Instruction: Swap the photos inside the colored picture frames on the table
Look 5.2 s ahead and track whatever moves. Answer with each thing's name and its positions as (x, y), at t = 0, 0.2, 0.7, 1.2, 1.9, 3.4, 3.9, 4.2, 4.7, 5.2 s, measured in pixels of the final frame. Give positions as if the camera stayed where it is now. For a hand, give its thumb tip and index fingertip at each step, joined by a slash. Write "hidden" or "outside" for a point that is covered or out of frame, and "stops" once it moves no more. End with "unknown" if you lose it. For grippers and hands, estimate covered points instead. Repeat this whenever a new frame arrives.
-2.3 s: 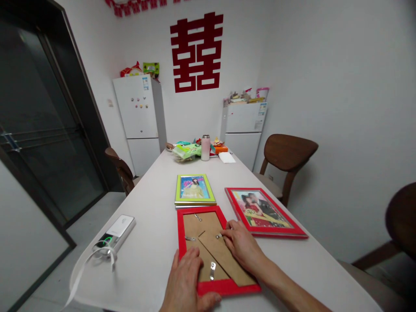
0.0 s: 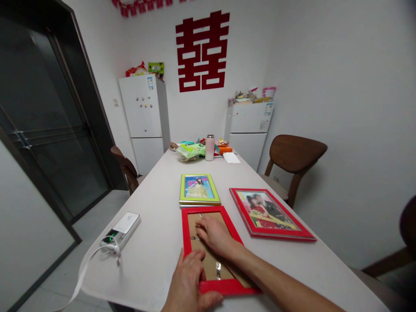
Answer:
red picture frame with purple wedding photo: (214, 245) (215, 246) (216, 247) (247, 223) (269, 206) stops
lime green picture frame: (199, 189) (199, 189) (199, 189) (199, 189) (199, 189) (202, 209) (203, 243) (211, 248) stops
left hand: (220, 300)/(209, 281) (222, 301)/(210, 279) (223, 300)/(215, 273) (257, 266)/(236, 247) (256, 217)/(246, 204) (208, 240)/(200, 229) unknown
right hand: (199, 229)/(199, 232) (202, 217)/(204, 221) (214, 209)/(212, 213) unknown

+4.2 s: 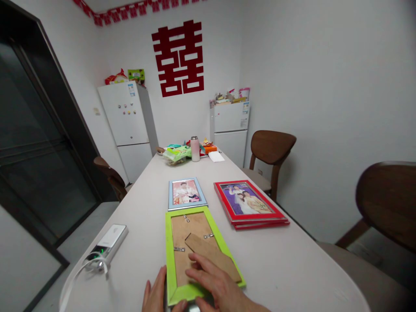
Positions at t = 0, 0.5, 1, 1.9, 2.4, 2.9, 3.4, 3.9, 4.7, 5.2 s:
brown backing board of the green frame: (198, 246) (198, 247) (196, 247) (193, 251) (193, 249) (193, 247) (196, 246) (194, 246) (137, 259) (140, 261)
right hand: (203, 304)/(185, 276) (217, 234)/(212, 235) (205, 233)/(202, 235) (183, 237)/(183, 240) (189, 221)/(185, 220) (213, 272)/(204, 247) (217, 266)/(203, 247) (213, 265)/(201, 249) (207, 246)/(203, 235) (197, 269)/(200, 268)

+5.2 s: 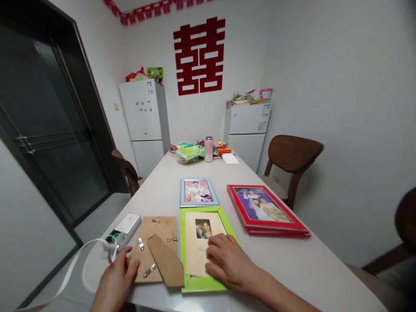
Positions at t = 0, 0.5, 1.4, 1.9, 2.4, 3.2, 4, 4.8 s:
photo of a woman in a yellow dress: hidden hidden (181, 216) (180, 244) (181, 244) (181, 226) hidden hidden
left hand: (135, 258)/(133, 250) (190, 267)/(189, 248) (183, 243)/(178, 220) (158, 263)/(159, 246) (163, 263)/(164, 246) (189, 258)/(196, 235) (198, 260)/(191, 231) (201, 272)/(196, 248)
right hand: (209, 265)/(212, 264) (233, 243)/(230, 226) (231, 230)/(232, 211) (235, 240)/(232, 231) (203, 238)/(201, 228) (191, 219)/(191, 220) (224, 220)/(234, 209) (223, 221)/(224, 211)

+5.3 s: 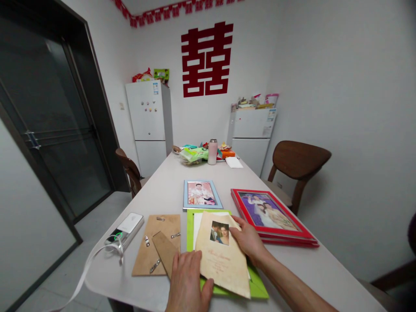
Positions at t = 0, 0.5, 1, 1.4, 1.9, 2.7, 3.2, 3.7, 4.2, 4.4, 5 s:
brown backing board of the green frame: (159, 244) (159, 244) (159, 244) (159, 244) (159, 244) (159, 245) (191, 231) (220, 245) stops
left hand: (207, 280)/(203, 254) (211, 281)/(205, 257) (211, 279)/(205, 260) (214, 280)/(210, 267) (208, 273)/(210, 263) (150, 277)/(151, 253) (184, 263)/(179, 237) (209, 276)/(207, 254) (223, 295)/(214, 264) (225, 296)/(215, 268) (220, 296)/(215, 275)
right hand: (230, 228)/(228, 216) (232, 228)/(229, 216) (229, 227)/(223, 214) (221, 223)/(223, 212) (221, 236)/(219, 227) (166, 269)/(163, 244) (211, 255)/(200, 235) (239, 268)/(226, 253) (237, 239)/(230, 235) (238, 239)/(231, 240) (233, 266)/(221, 262)

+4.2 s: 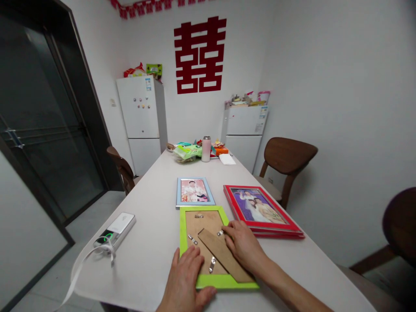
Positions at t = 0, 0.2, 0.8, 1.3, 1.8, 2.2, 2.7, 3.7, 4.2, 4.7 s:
lime green picture frame: (212, 244) (212, 243) (209, 243) (209, 243) (209, 244) (209, 243) (211, 244) (224, 223) (261, 197) (257, 202)
brown backing board of the green frame: (211, 243) (212, 241) (209, 242) (209, 241) (209, 242) (207, 242) (208, 243) (224, 214) hidden hidden
left hand: (213, 290)/(205, 261) (215, 292)/(206, 264) (210, 291)/(206, 272) (209, 291)/(204, 269) (209, 291)/(204, 259) (211, 291)/(204, 265) (211, 289)/(204, 267) (231, 257)/(223, 258) (246, 212)/(237, 199) (230, 211)/(224, 200)
right hand: (228, 234)/(221, 231) (228, 235)/(222, 236) (223, 262)/(211, 258) (222, 278)/(208, 270) (200, 247)/(193, 247) (200, 246)/(189, 245) (199, 214)/(199, 215) (225, 230)/(219, 224) (275, 196)/(268, 191) (271, 194)/(269, 190)

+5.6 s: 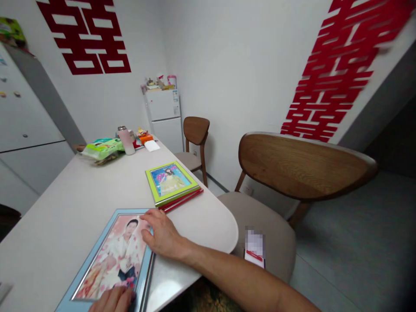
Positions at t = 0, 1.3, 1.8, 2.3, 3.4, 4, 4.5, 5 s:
light blue picture frame: (116, 260) (119, 242) (128, 241) (130, 242) (127, 244) (132, 241) (133, 240) (135, 243)
brown backing board of the blue frame: hidden (119, 240) (120, 242) (119, 245) (115, 247) (120, 247) (119, 245) (115, 240)
right hand: (144, 231)/(138, 217) (127, 254)/(127, 246) (142, 226)/(137, 226) (134, 222)/(133, 226) (96, 258)/(100, 259) (112, 220)/(116, 224) (115, 229)/(114, 225) (125, 243)/(121, 237)

